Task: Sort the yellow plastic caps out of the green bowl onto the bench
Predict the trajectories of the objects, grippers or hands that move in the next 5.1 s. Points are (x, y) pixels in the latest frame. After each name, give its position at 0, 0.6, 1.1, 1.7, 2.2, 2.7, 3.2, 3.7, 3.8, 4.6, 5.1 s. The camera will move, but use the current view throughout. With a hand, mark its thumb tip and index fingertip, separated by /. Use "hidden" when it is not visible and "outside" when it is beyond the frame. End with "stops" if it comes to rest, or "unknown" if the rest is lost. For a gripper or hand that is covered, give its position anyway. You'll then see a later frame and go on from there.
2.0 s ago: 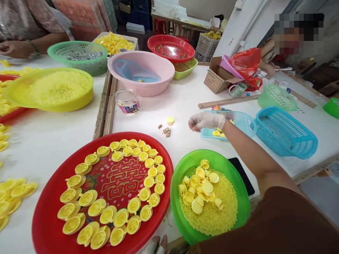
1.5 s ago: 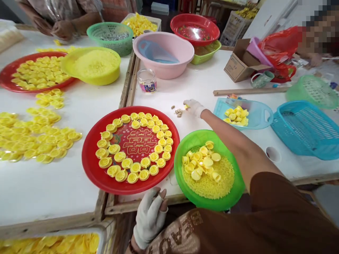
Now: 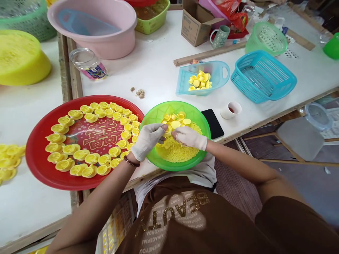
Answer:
yellow plastic cap: (169, 131) (178, 132) (179, 134) (152, 124) hidden hidden hidden hidden hidden hidden hidden
yellow plastic cap: hidden hidden hidden hidden hidden hidden (166, 129) (175, 134) (177, 136) (147, 126) (102, 140)
left hand: (169, 127)/(169, 131) (178, 130)/(178, 132) (180, 130)/(180, 135) (144, 124)/(144, 125) (75, 123)/(81, 126) unknown
right hand: (171, 135)/(176, 140) (188, 101)/(183, 114) (190, 102)/(185, 114) (179, 143)/(182, 145) (176, 145)/(177, 148) (168, 143)/(167, 141) (171, 152)/(171, 147) (181, 111)/(183, 123) (182, 110)/(183, 122) (177, 131)/(181, 136) (173, 146)/(175, 150)

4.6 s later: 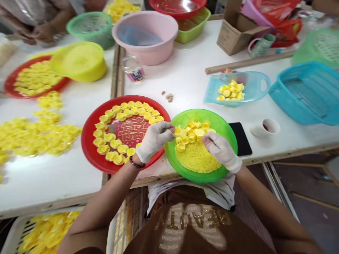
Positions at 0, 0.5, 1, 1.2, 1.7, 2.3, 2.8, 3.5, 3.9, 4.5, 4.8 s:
yellow plastic cap: (177, 131) (145, 125) (117, 121) stops
yellow plastic cap: hidden hidden hidden (188, 140) (188, 139) (201, 145) (191, 141) (142, 133) (116, 129) stops
yellow plastic cap: hidden hidden hidden hidden hidden hidden hidden hidden hidden (196, 139) (198, 145)
left hand: (174, 131)/(173, 132) (110, 121)/(108, 125) (178, 135)/(178, 139) (188, 142)/(187, 141) (187, 135)/(184, 142) (200, 146)/(200, 149) (189, 140)/(186, 142) (107, 127)/(107, 130) (178, 133)/(180, 137) (198, 141)/(192, 144) (199, 141)/(196, 147)
right hand: (202, 140)/(205, 145) (194, 153)/(194, 157) (188, 149)/(187, 151) (194, 149)/(191, 150) (189, 163)/(190, 162) (213, 120)/(210, 133) (200, 146)/(206, 153) (194, 154)/(193, 156) (186, 160)/(189, 159) (218, 117)/(209, 131) (220, 118)/(208, 132)

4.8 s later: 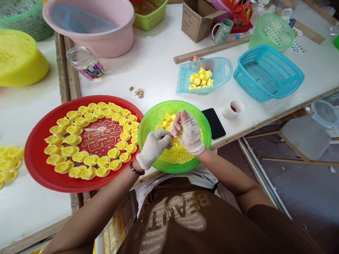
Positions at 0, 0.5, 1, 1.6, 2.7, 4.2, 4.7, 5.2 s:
yellow plastic cap: (174, 139) (176, 141) (178, 139) (124, 128) (113, 143) stops
left hand: (174, 135)/(173, 141) (174, 136)/(173, 144) (175, 134)/(174, 142) (121, 128)/(121, 131) (171, 138)/(165, 138) (172, 135)/(168, 142) (173, 135)/(169, 144) unknown
right hand: (186, 108)/(180, 124) (189, 109)/(183, 125) (191, 108)/(186, 122) (177, 148)/(178, 151) (184, 112)/(184, 123) (180, 140)/(178, 140) (179, 141)/(178, 137) (176, 142)/(178, 139)

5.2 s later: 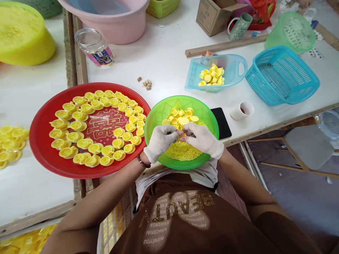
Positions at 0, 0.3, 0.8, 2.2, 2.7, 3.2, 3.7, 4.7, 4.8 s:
yellow plastic cap: (181, 134) (180, 137) (104, 137) (108, 139) stops
yellow plastic cap: hidden hidden hidden (186, 136) (186, 135) (136, 121) (166, 135) hidden hidden
right hand: (183, 138)/(185, 135) (191, 137)/(190, 139) (184, 141)/(180, 142) (203, 103)/(195, 118) (203, 102)/(195, 118) (181, 145)/(181, 147) (177, 136)/(171, 139) (170, 153)/(174, 152) (168, 151)/(175, 153)

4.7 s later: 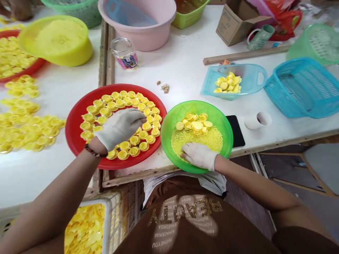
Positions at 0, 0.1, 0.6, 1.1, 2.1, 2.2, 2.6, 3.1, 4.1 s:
yellow plastic cap: hidden hidden (191, 125) (204, 138) (198, 136) (191, 133) (153, 119) (190, 135) hidden
right hand: (183, 155)/(186, 153) (181, 152)/(187, 155) (211, 116)/(210, 126) (235, 107)/(218, 123) (228, 107)/(218, 123) (214, 120)/(211, 131) (195, 150)/(193, 155) (196, 129)/(192, 130) (183, 148)/(190, 153)

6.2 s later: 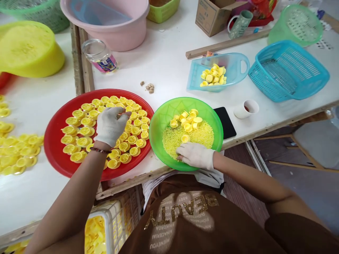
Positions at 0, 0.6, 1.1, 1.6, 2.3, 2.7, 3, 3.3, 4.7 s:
yellow plastic cap: hidden (189, 131) (190, 136) (164, 125) hidden hidden hidden hidden hidden
left hand: (133, 113)/(130, 115) (186, 134)/(185, 134) (192, 131)/(186, 136) (160, 121)/(158, 124) (141, 111)/(142, 114) (177, 124)/(176, 125) (180, 127)/(178, 127) (182, 135)/(183, 134) (186, 131)/(183, 134)
right hand: (178, 158)/(180, 157) (205, 112)/(203, 123) (211, 102)/(202, 118) (189, 130)/(193, 137) (174, 152)/(180, 156) (197, 115)/(197, 123) (207, 104)/(201, 118) (212, 101)/(203, 118) (188, 127)/(186, 130)

